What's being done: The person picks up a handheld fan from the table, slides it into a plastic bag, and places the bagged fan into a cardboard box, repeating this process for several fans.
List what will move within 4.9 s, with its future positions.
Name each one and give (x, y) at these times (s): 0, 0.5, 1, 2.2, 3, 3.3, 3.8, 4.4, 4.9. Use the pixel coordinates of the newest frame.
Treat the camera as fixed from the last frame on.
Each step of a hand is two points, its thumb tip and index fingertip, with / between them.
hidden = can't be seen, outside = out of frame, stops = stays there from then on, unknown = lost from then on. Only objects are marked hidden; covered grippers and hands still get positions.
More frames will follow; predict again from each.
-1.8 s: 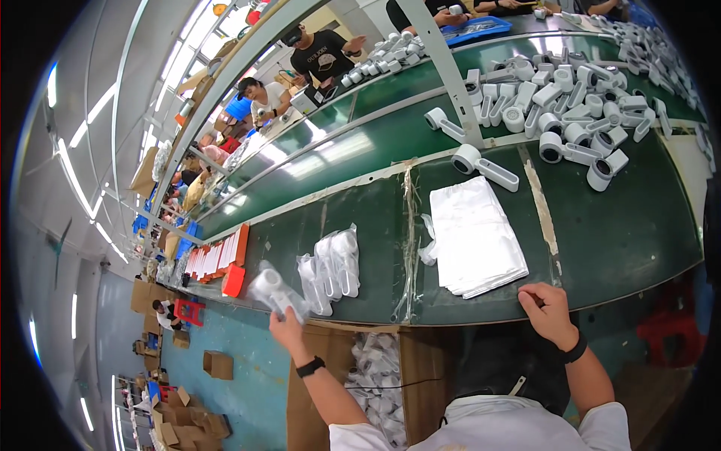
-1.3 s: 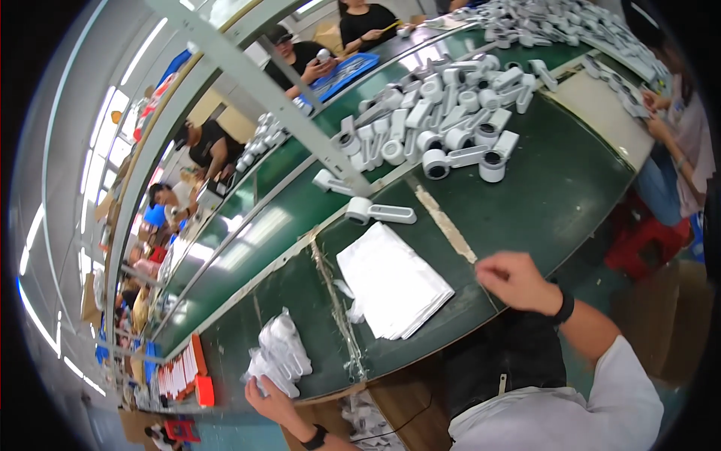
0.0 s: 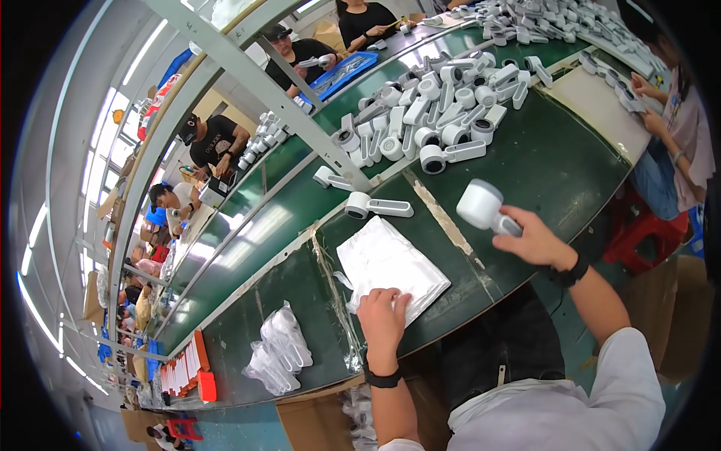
white handheld fan: (486, 210) (456, 266) (445, 262) (450, 300) (422, 300) (355, 341) (246, 391) (260, 368) (258, 369)
clear plastic bag: hidden (400, 279) (421, 299) (426, 290) (425, 303) (364, 342) (246, 391) (260, 368) (258, 369)
left hand: (400, 294)/(397, 294) (400, 290)/(397, 288) (407, 299)/(405, 296) (430, 305)/(427, 304) (450, 321)/(442, 299) (382, 353)/(374, 340) (261, 398)/(258, 406) (253, 377)/(246, 378) (406, 300)/(399, 293)
right hand: (496, 242)/(492, 213) (456, 306)/(455, 283) (446, 293)/(450, 271) (462, 316)/(456, 288) (448, 306)/(444, 285) (453, 316)/(449, 313) (467, 292)/(466, 290) (467, 294)/(465, 291) (472, 168)/(469, 141)

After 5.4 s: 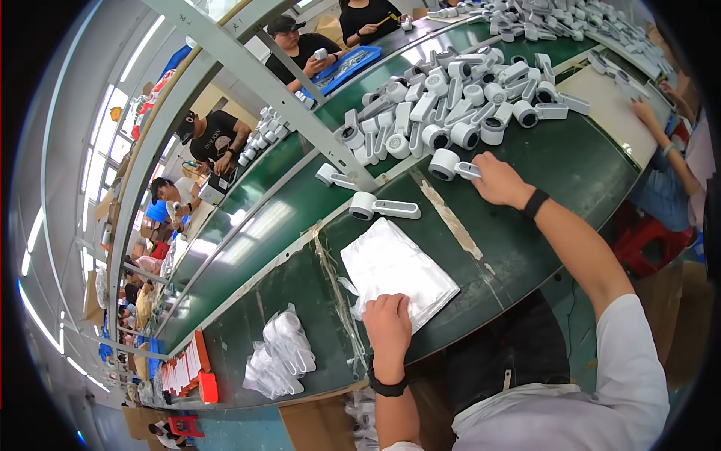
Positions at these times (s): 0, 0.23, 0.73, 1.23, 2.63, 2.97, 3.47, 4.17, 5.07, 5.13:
white handheld fan: (453, 167) (457, 191) (453, 268) (477, 264) (470, 281) (452, 294) (304, 373) (245, 386) hidden hidden
clear plastic bag: hidden (398, 283) (426, 296) (436, 298) (468, 275) (453, 291) (310, 370) (243, 386) hidden hidden
left hand: (406, 300)/(402, 297) (399, 296)/(395, 295) (420, 303)/(421, 301) (432, 300)/(433, 299) (491, 331)/(491, 325) (466, 324)/(450, 301) (325, 387)/(312, 379) (256, 390)/(248, 395) (283, 369)/(266, 377) (281, 368)/(266, 377)
right hand: (475, 181)/(475, 167) (472, 219)/(471, 199) (448, 310)/(454, 284) (479, 304)/(481, 272) (472, 305)/(480, 257) (462, 314)/(463, 285) (461, 335)/(454, 326) (468, 306)/(466, 301) stops

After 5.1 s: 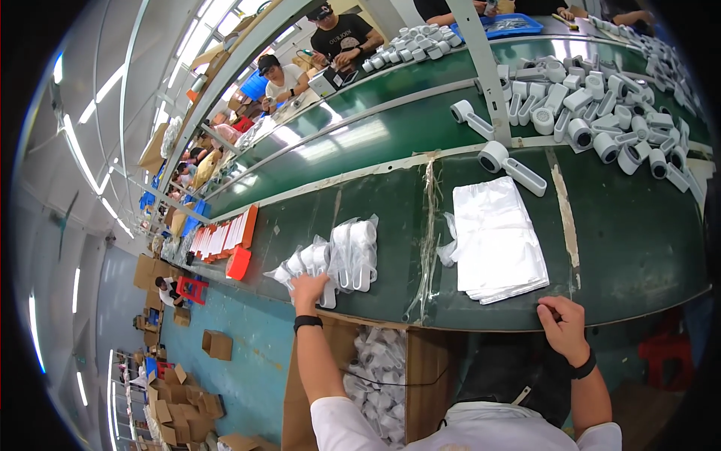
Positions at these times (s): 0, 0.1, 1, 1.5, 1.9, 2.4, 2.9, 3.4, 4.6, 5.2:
bunch of bagged white fans: (304, 268) (304, 268) (298, 283) (331, 369) (381, 355) hidden hidden hidden hidden hidden
pair of bagged white fans: (355, 254) (355, 254) (355, 254) (355, 254) (355, 254) (355, 254) (354, 246) (330, 273) hidden hidden
left hand: (327, 276)/(305, 276) (326, 274)/(304, 275) (315, 296)/(295, 295) (351, 374)/(333, 382) (392, 360)/(380, 362) (350, 286)/(314, 278) (363, 270)/(342, 256) (337, 298)/(321, 289) (336, 328)/(331, 324) (423, 283)/(419, 276)
right hand: (542, 307)/(542, 302) (543, 307)/(543, 302) (548, 304)/(547, 301) (547, 304)/(547, 302) (546, 303)/(546, 302) (541, 306)/(543, 305) (539, 308)/(541, 307) (541, 307)/(542, 305) (529, 315)/(531, 312) (669, 203)/(680, 185)

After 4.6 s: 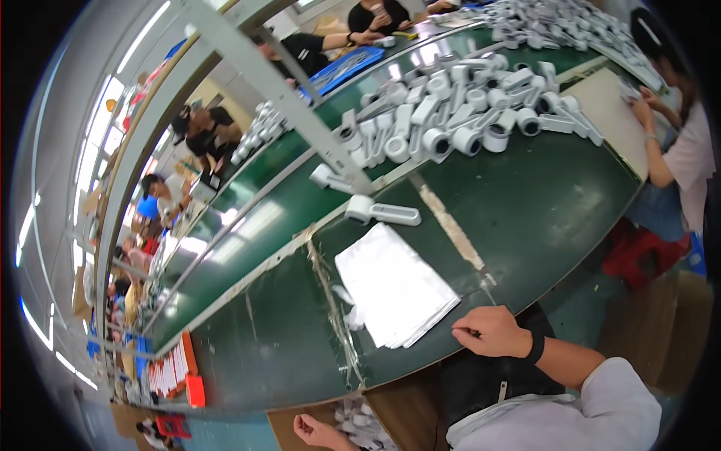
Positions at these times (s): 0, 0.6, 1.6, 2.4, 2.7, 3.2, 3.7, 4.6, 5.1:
white handheld fan: (541, 123) (541, 123) (515, 239) (463, 292) (463, 277) (482, 284) (476, 334) (460, 321) (459, 295)
clear plastic bag: hidden hidden hidden (419, 306) (426, 316) (434, 321) (434, 307) (437, 295) (456, 295)
left hand: (305, 417)/(298, 416) (350, 351)/(344, 346) (408, 313)/(402, 308) (428, 319)/(426, 318) (418, 318)/(422, 318) (427, 317)/(425, 310) (437, 316)/(439, 308) (434, 316)/(435, 311) (491, 349)/(488, 346)
right hand: (459, 332)/(458, 329) (556, 148)/(560, 124) (522, 264)/(516, 251) (455, 344)/(464, 306) (456, 317)/(464, 292) (482, 321)/(486, 292) (501, 347)/(473, 315) (480, 337)/(467, 300) (474, 311)/(475, 275)

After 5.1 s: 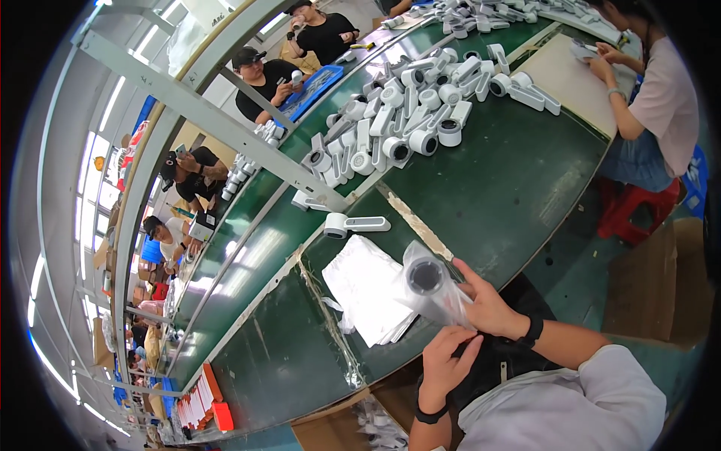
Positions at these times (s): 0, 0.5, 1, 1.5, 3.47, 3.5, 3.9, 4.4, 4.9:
white handheld fan: (433, 288) (420, 304) (356, 410) (384, 422) hidden hidden hidden hidden hidden
white handheld fan: (353, 224) (353, 224) (353, 224) (353, 224) (381, 268) stops
clear plastic bag: (430, 288) (424, 307) (358, 410) (384, 422) hidden hidden hidden hidden hidden
left hand: (472, 333)/(468, 331) (443, 325)/(430, 306) (375, 419)/(363, 404) (398, 431)/(392, 432) (396, 304)/(391, 297) (396, 305)/(392, 298) (388, 304)/(383, 300) (375, 303)/(372, 298) (352, 305)/(353, 305)
right hand: (451, 300)/(449, 266) (449, 309)/(439, 289) (449, 334)/(442, 332) (448, 315)/(446, 313) (404, 295)/(405, 269) (406, 294)/(405, 269) (409, 294)/(410, 264) stops

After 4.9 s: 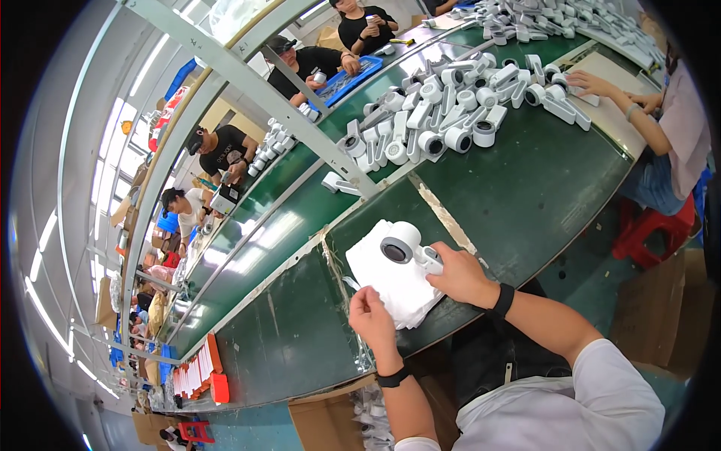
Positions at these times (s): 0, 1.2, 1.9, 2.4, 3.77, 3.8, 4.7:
white handheld fan: (409, 248) (419, 246) (433, 304) (427, 295) (431, 258) (431, 260) (359, 301)
clear plastic bag: (394, 291) (416, 300) (409, 309) (412, 311) (427, 265) (427, 267) (369, 303)
left hand: (373, 287)/(373, 287) (397, 283)/(398, 283) (392, 288)/(394, 284) (395, 289)/(395, 289) (450, 310)/(449, 310) (454, 312)/(453, 312) (386, 327)/(377, 308)
right hand: (429, 277)/(432, 252) (434, 283)/(439, 254) (455, 309)/(428, 285) (454, 306)/(432, 276) (441, 279)/(442, 245) (442, 279)/(443, 243) (446, 289)/(442, 282)

